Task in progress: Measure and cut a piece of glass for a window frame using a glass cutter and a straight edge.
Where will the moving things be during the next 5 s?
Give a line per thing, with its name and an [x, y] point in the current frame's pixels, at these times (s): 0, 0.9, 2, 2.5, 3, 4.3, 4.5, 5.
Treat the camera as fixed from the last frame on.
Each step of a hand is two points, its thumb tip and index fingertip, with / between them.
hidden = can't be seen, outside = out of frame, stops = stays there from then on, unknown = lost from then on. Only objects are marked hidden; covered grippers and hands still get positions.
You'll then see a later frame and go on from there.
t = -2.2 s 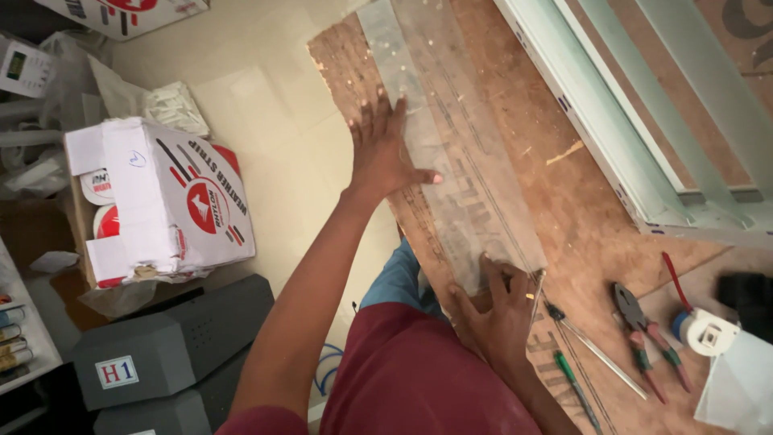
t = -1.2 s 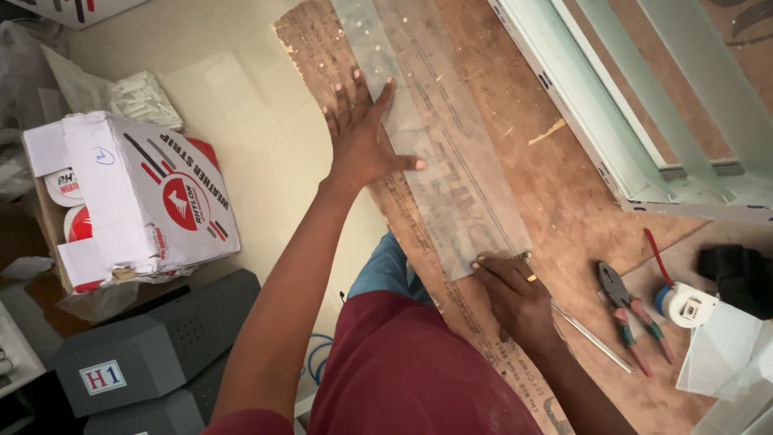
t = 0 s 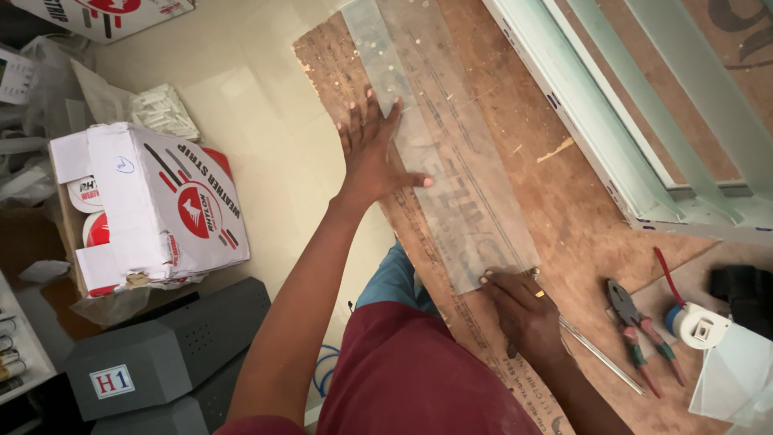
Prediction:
left hand: [434, 187]/[397, 101] [435, 187]/[398, 102] [434, 188]/[397, 103] [434, 187]/[396, 103] [435, 187]/[395, 103] [451, 150]/[393, 102] [444, 147]/[393, 100] [443, 147]/[393, 100]
right hand: [493, 295]/[485, 282] [496, 298]/[488, 281] [494, 294]/[487, 282] [494, 294]/[486, 280] [495, 292]/[488, 281] [454, 292]/[474, 262] stops

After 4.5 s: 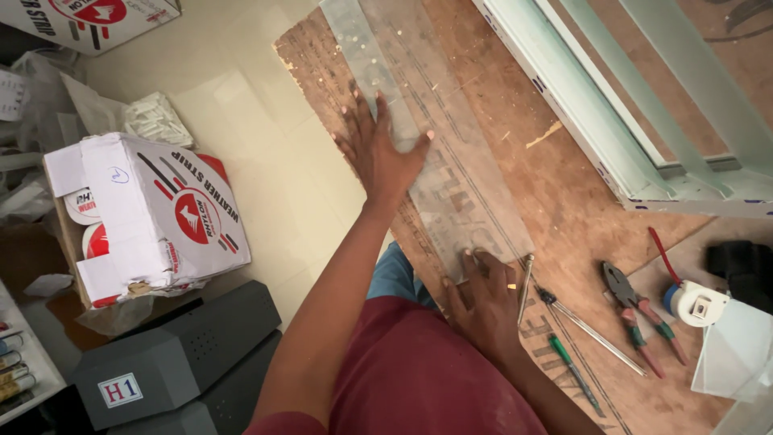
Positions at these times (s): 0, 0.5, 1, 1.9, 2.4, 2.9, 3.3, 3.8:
thin metal rod with black swab tip: [592, 332] [592, 332] [592, 332] [592, 332] [592, 332] [592, 332] [592, 332] [545, 296]
left hand: [430, 137]/[377, 92] [430, 138]/[377, 93] [437, 146]/[380, 93] [428, 183]/[376, 92] stops
right hand: [446, 283]/[465, 252] [445, 282]/[463, 252] [447, 283]/[464, 253] [447, 281]/[464, 252] [446, 282]/[464, 252] [445, 280]/[463, 252] [532, 287]/[535, 266] [543, 297]/[537, 279]

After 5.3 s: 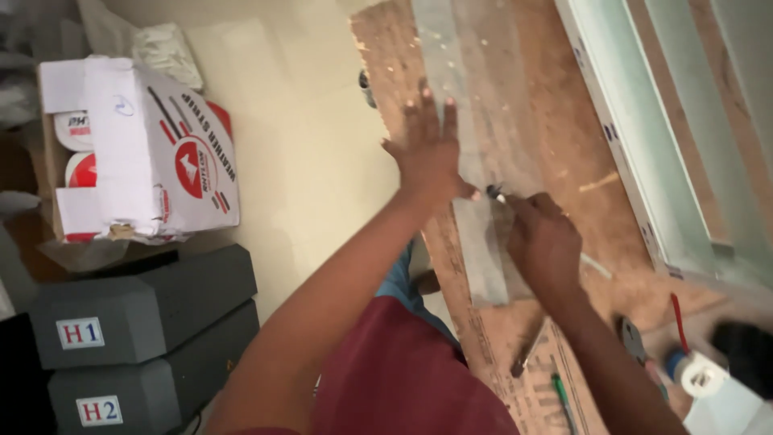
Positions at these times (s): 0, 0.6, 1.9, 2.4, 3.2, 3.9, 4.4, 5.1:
thin metal rod with black swab tip: [547, 231] [510, 86] [628, 341] [640, 346] stops
metal pen-style glass cutter: [534, 342] [534, 342] [534, 342] [566, 326] [502, 36] outside outside [481, 25]
left hand: [475, 199]/[446, 99] [477, 198]/[444, 101] [476, 196]/[450, 93] [473, 192]/[447, 90] [477, 169]/[460, 100] [473, 162]/[466, 107] [472, 165]/[463, 104] [469, 140]/[458, 94]
right hand: [521, 219]/[510, 203] [485, 67]/[471, 47] [595, 348]/[603, 334] [558, 335]/[557, 329] [484, 26]/[483, 20] outside outside [466, 24]/[465, 22]

